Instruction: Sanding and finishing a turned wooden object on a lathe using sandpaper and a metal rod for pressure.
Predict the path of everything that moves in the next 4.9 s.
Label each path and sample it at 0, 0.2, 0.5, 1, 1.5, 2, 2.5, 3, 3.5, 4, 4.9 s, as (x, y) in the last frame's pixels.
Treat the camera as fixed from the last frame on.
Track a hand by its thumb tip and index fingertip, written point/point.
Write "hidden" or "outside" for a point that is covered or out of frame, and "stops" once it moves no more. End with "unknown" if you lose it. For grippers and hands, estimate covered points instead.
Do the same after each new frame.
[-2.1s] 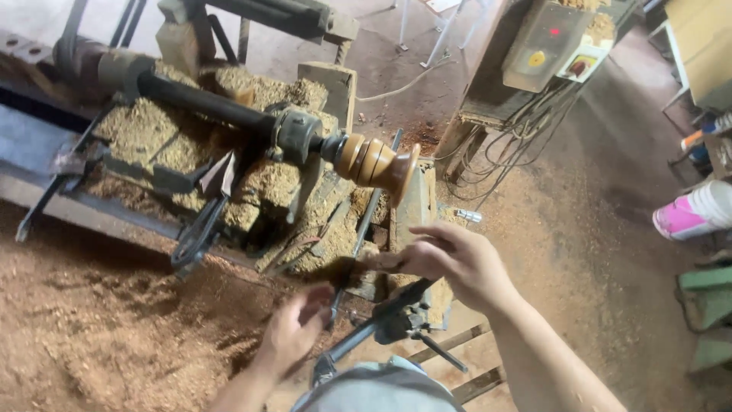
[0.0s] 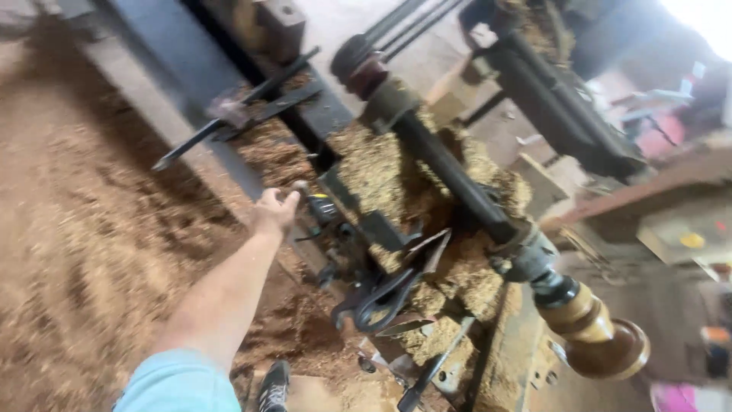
small round lump of wax: (300, 188) (303, 185) (296, 179) (314, 279) outside outside outside (548, 378) (581, 326) (585, 334) (619, 360)
left hand: (298, 196)/(283, 195) (311, 190)/(296, 192) (302, 189)/(299, 180) (380, 271)/(376, 248) (332, 408)/(344, 411) outside outside (563, 395)/(547, 356) (580, 340)/(585, 321) (579, 345)/(584, 326) (613, 366)/(624, 355)

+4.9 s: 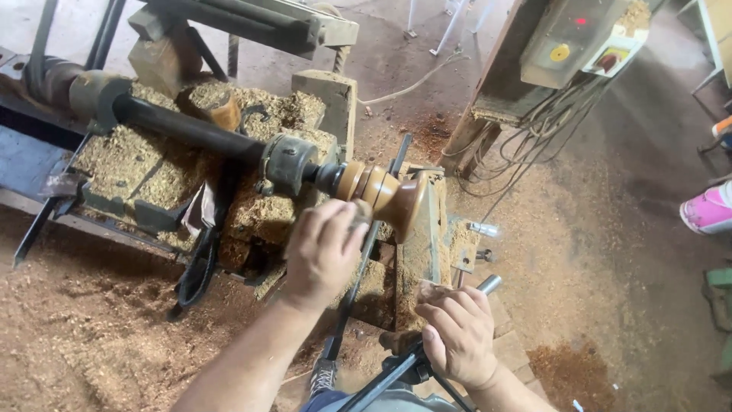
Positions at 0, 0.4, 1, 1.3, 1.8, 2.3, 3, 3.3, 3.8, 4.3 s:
small round lump of wax: (359, 212) (390, 213) (384, 202) (396, 207) (395, 215) (388, 224) (420, 243) (418, 241) (382, 208) (355, 193)
left hand: (366, 220)/(352, 205) (390, 225)/(383, 205) (385, 217)/(378, 195) (395, 223)/(392, 198) (388, 222)/(391, 206) (387, 237)/(384, 214) (419, 256)/(424, 243) (419, 252)/(419, 235) (385, 217)/(377, 200) (362, 198)/(349, 182)

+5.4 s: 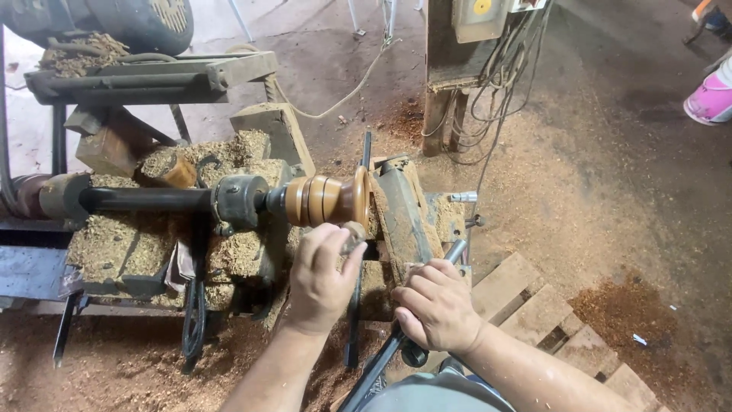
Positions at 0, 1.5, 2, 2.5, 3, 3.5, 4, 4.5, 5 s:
small round lump of wax: (353, 235) (378, 225) (359, 220) (383, 209) (387, 226) (385, 212) (373, 209) (378, 214) (383, 220)
left hand: (364, 244)/(345, 231) (369, 327)/(376, 314) unknown
right hand: (397, 309)/(397, 298) (373, 223)/(371, 224) (355, 224)/(356, 213) (389, 224)/(381, 208) (393, 228)/(388, 223) (392, 217)/(381, 209) (387, 219)/(374, 211) (392, 220)/(378, 211) (396, 220)/(386, 221)

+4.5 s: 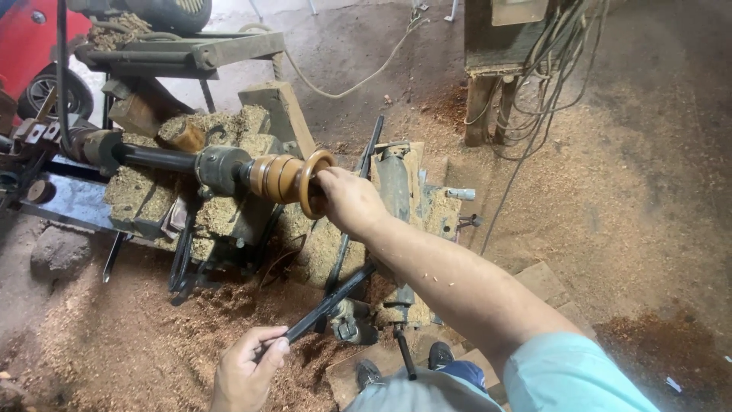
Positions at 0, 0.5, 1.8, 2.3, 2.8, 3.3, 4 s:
right hand: (333, 201)/(320, 190) (335, 202)/(326, 200) (325, 210)/(321, 196) (318, 203)/(309, 192) (318, 209)/(314, 191) (321, 195)/(320, 185) (320, 192)/(320, 179)

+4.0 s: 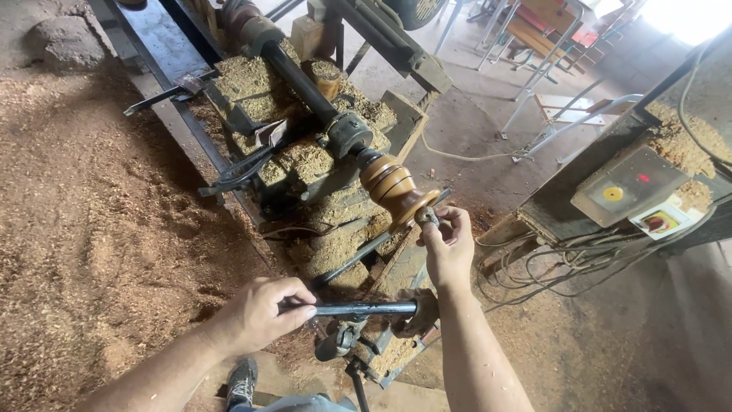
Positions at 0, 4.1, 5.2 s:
brownish polishing cloth: (421, 311) (421, 311) (261, 247)
left hand: (309, 314)/(309, 310) (190, 265)/(194, 282) (223, 225)/(251, 228)
right hand: (429, 225)/(437, 217) (361, 321)/(378, 309) (237, 231)/(239, 228)

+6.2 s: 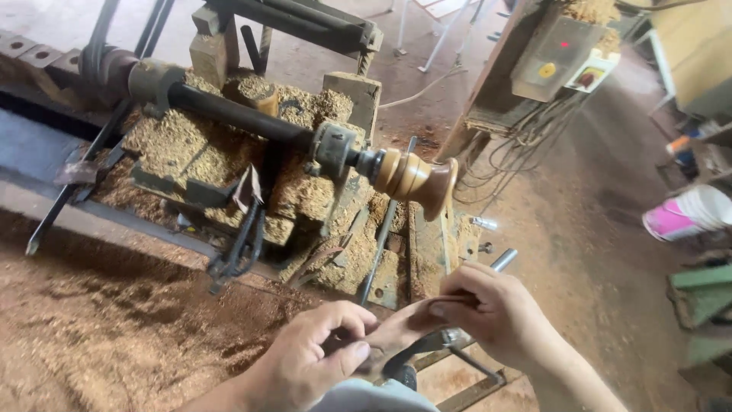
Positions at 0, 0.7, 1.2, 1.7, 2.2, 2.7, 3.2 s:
brownish polishing cloth: (397, 328) (498, 329) (502, 279) (535, 276) (536, 227) (431, 173) (388, 178)
left hand: (364, 351)/(363, 348) (496, 357)/(483, 353) (517, 298)/(497, 295) (551, 291)/(537, 302) (551, 261)/(544, 268) (425, 213)/(418, 208) (382, 216)/(382, 194)
right hand: (432, 305)/(445, 304) (562, 314)/(545, 309) (561, 250)/(547, 251) (589, 250)/(575, 248) (586, 179)/(579, 184) (459, 121)/(458, 129) (401, 140)/(405, 146)

